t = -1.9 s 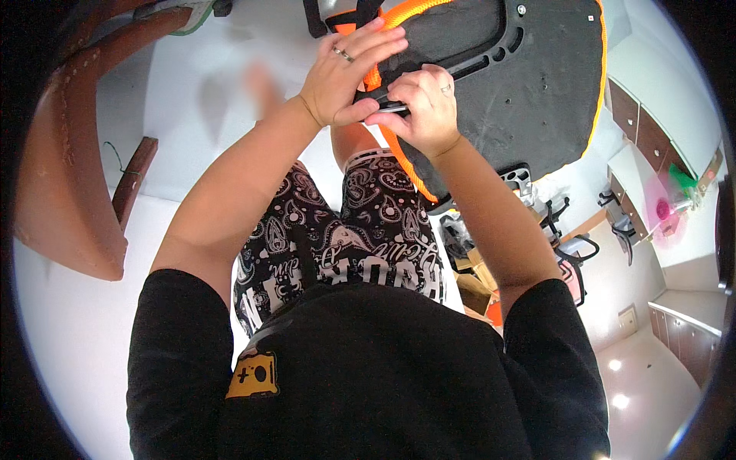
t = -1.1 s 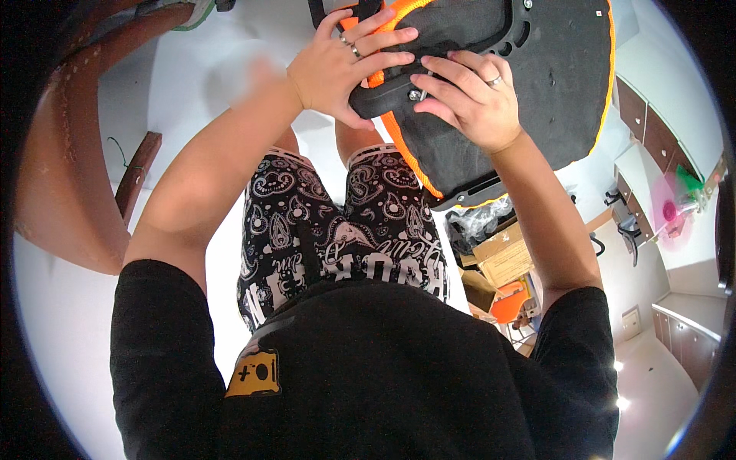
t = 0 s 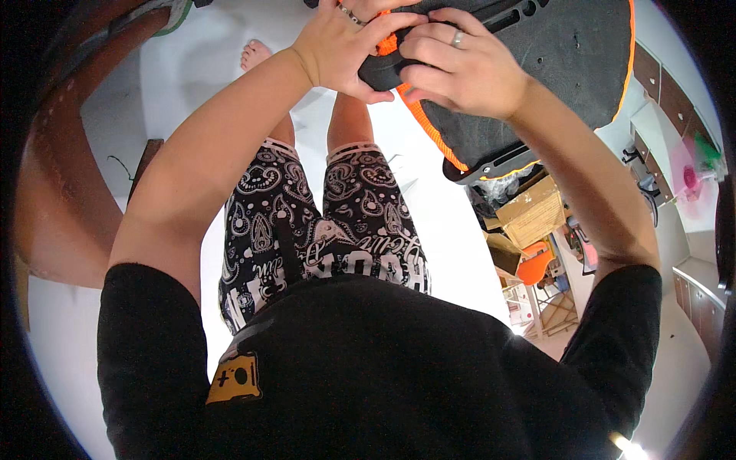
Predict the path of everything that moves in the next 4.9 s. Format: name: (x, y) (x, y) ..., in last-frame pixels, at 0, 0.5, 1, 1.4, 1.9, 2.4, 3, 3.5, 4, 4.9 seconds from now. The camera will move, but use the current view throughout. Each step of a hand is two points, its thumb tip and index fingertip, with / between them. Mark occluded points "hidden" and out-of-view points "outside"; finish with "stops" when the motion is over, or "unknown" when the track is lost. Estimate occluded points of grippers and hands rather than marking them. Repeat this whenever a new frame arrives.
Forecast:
black chair seat with orange trim and armrests: (523, 60) (530, 83) (501, 89) (503, 75) (507, 58) (500, 53) (507, 53) (499, 50) (503, 53) (503, 66)
silver hex key: (418, 80) (427, 94) (397, 92) (394, 86) (376, 81) (368, 73) (366, 75) (364, 73) (368, 73) (400, 59)
left hand: (387, 86)/(420, 17) (426, 116)/(415, 3) (394, 88)/(378, 30) (387, 67)/(371, 18) (426, 36)/outside (412, 27)/outside (480, 7)/outside outside outside (481, 7)/outside
right hand: (421, 85)/(409, 71) (412, 104)/(451, 70) (376, 112)/(427, 83) (373, 108)/(418, 89) (354, 104)/(402, 86) (348, 100)/(394, 78) (346, 101)/(395, 75) (347, 99)/(392, 74) (351, 99)/(395, 73) (380, 46)/(424, 34)

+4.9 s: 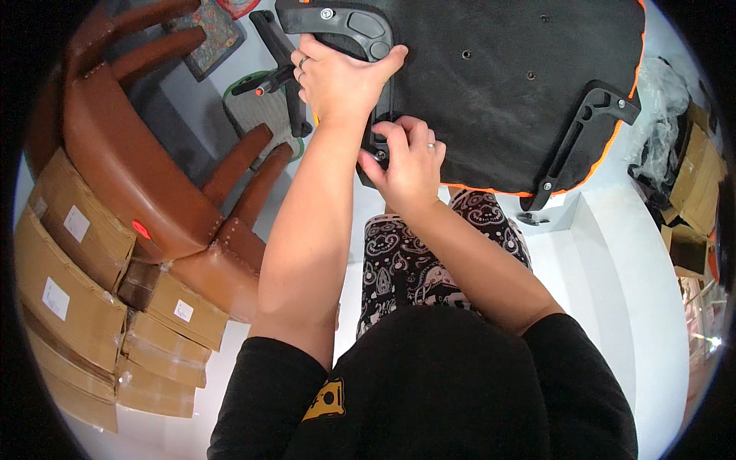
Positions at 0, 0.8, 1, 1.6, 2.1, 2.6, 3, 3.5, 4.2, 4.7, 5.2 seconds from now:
black chair seat with orange trim and armrests: (474, 75) (476, 76) (476, 82) (480, 76) (479, 80) (478, 82) (472, 85) (472, 82) (475, 69) (475, 59) (485, 32)
silver hex key: (377, 155) (401, 147) (386, 158) (375, 158) (363, 152) (384, 163) (374, 171) (356, 174) (362, 169) (393, 133) (429, 40)
left hand: (401, 56)/(302, 43) (404, 41)/(317, 23) (402, 46)/(311, 27) (398, 49)/(302, 35) (398, 54)/(301, 42) (397, 55)/(299, 45) (390, 54)/(292, 47) (394, 55)/(292, 46) (394, 77)/(292, 46) (390, 84)/(295, 53) (397, 82)/(306, 49)
right hand: (361, 156)/(374, 129) (411, 155)/(418, 150) (397, 173)/(405, 171) (375, 185)/(386, 176) (353, 156)/(358, 139) (392, 167)/(395, 156) (373, 194)/(380, 166) (353, 187)/(364, 162) (365, 175)/(374, 162) (402, 141)/(408, 131) (433, 40)/(421, 25)

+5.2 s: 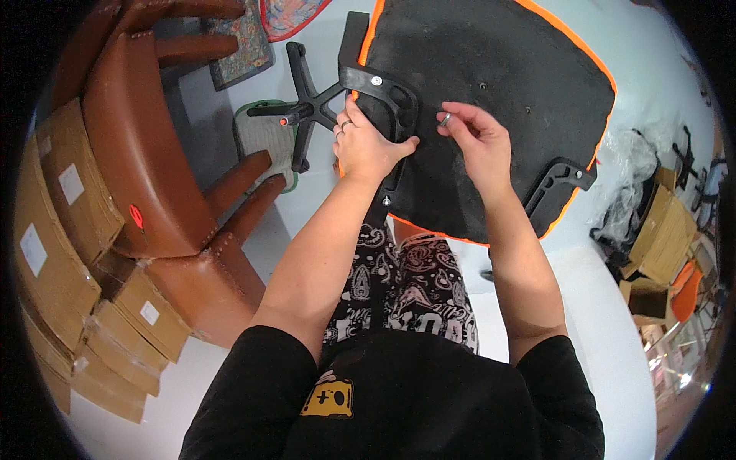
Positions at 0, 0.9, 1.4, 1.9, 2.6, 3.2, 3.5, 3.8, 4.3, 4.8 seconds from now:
black chair seat with orange trim and armrests: (483, 115) (491, 113) (499, 114) (501, 118) (506, 122) (498, 114) stops
silver hex key: (445, 118) (409, 76) (415, 73) (405, 75) (412, 80) (419, 83) (421, 81) (424, 77) (413, 83) (402, 90)
left hand: (408, 143)/(345, 98) (437, 141)/(370, 92) (439, 138)/(374, 88) (435, 138)/(372, 92) (439, 140)/(374, 92) stops
right hand: (448, 120)/(442, 106) (418, 74)/(414, 69) (421, 74)/(421, 69) (415, 80)/(416, 75) (390, 58)/(397, 48) (432, 99)/(431, 92) (386, 66)/(393, 56) (432, 88)/(435, 78) (408, 43)/(411, 36) (404, 84)/(402, 72)

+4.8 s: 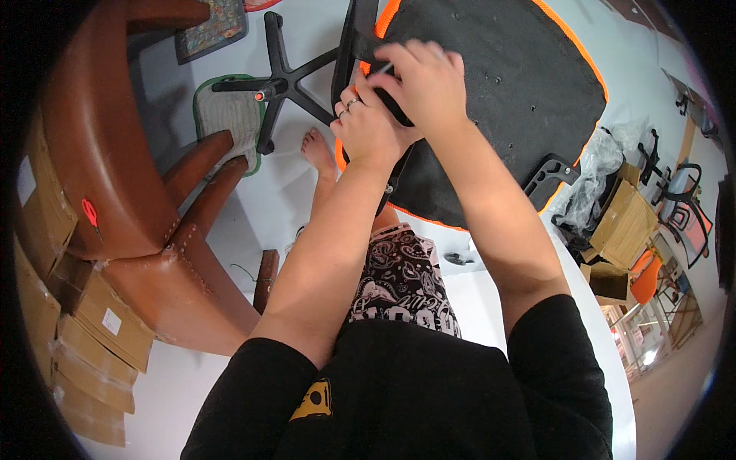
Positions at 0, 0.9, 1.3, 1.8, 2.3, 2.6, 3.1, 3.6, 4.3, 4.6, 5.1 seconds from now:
black chair seat with orange trim and armrests: (481, 103) (481, 102) (482, 107) (474, 110) (472, 110) (473, 108) (471, 112) (471, 129) (470, 143) (471, 132) (478, 118)
silver hex key: (383, 70) (398, 66) (407, 60) (419, 53) (423, 59) (427, 65) (416, 66) (418, 111) (419, 162) (419, 141) (423, 120)
left hand: (419, 125)/(355, 71) (411, 114)/(353, 70) (424, 124)/(359, 67) (433, 121)/(363, 64) (439, 121)/(369, 63) (446, 117)/(370, 59) (428, 132)/(364, 67) (396, 207)/(335, 147) (397, 163)/(386, 136) (410, 145)/(395, 116) (408, 126)/(394, 101)
right hand: (385, 63)/(385, 50) (395, 93)/(402, 88) (399, 20)/(398, 14) (415, 55)/(430, 46) (422, 69)/(421, 49) (435, 73)/(412, 56) (426, 73)/(412, 71) (453, 164)/(444, 156) (419, 169)/(425, 160) (418, 146)/(424, 141) (425, 125)/(431, 118)

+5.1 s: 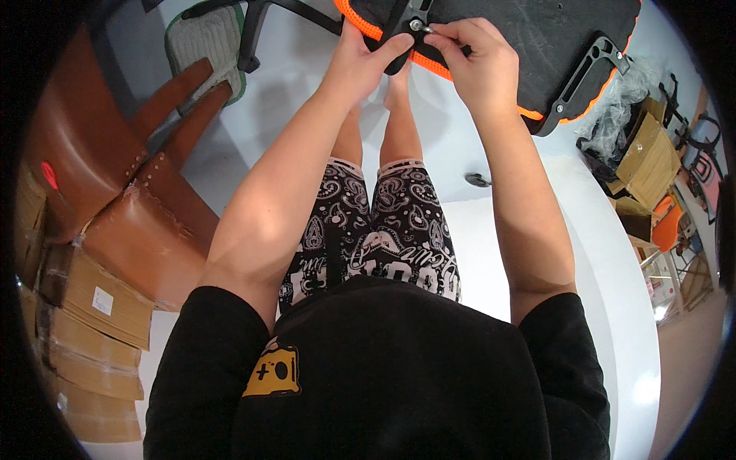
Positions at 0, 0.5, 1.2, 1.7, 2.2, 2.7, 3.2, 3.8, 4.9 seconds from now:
black chair seat with orange trim and armrests: (506, 32) (503, 23) (512, 23) (515, 26) (519, 25) (522, 24) (521, 23) (523, 26) (514, 21)
left hand: (406, 38)/(385, 7) outside outside outside outside outside outside outside (396, 68)/(377, 20)
right hand: (430, 37)/(438, 28) (426, 32)/(431, 22) (423, 29)/(433, 22) (429, 36)/(438, 26) (429, 34)/(439, 27) (428, 39)/(439, 36) (409, 57)/(419, 32) (385, 31)/(421, 30) (431, 47)/(447, 42)

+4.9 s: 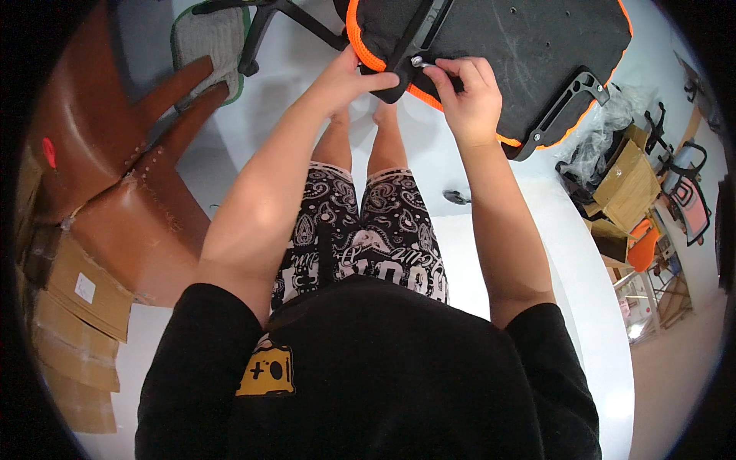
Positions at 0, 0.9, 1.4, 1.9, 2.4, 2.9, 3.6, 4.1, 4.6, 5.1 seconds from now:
black chair seat with orange trim and armrests: (495, 48) (497, 43) (498, 44) (500, 39) (478, 41) (479, 65) (520, 36) (457, 12) (394, 9) (430, 16)
silver hex key: (423, 66) (406, 49) (457, 63) (457, 119) (487, 126) (530, 138) (505, 146) (478, 154) (393, 104) (417, 97)
left hand: (395, 85)/(380, 43) (399, 99)/(385, 40) (403, 95)/(385, 42) (561, 341)/(575, 319) (595, 421)/(597, 417) (549, 105)/(572, 95) (449, 94)/(455, 63) (416, 63)/(424, 66) (340, 24)/(285, 27) (365, 41)/(294, 42)
right hand: (426, 69)/(440, 65) (409, 55)/(418, 42) (460, 51)/(458, 44) (463, 124)/(462, 124) (489, 130)/(478, 121) (529, 142)/(520, 136) (573, 153)/(565, 144) (478, 153)/(486, 154) (390, 110)/(402, 107) (418, 102)/(420, 99)

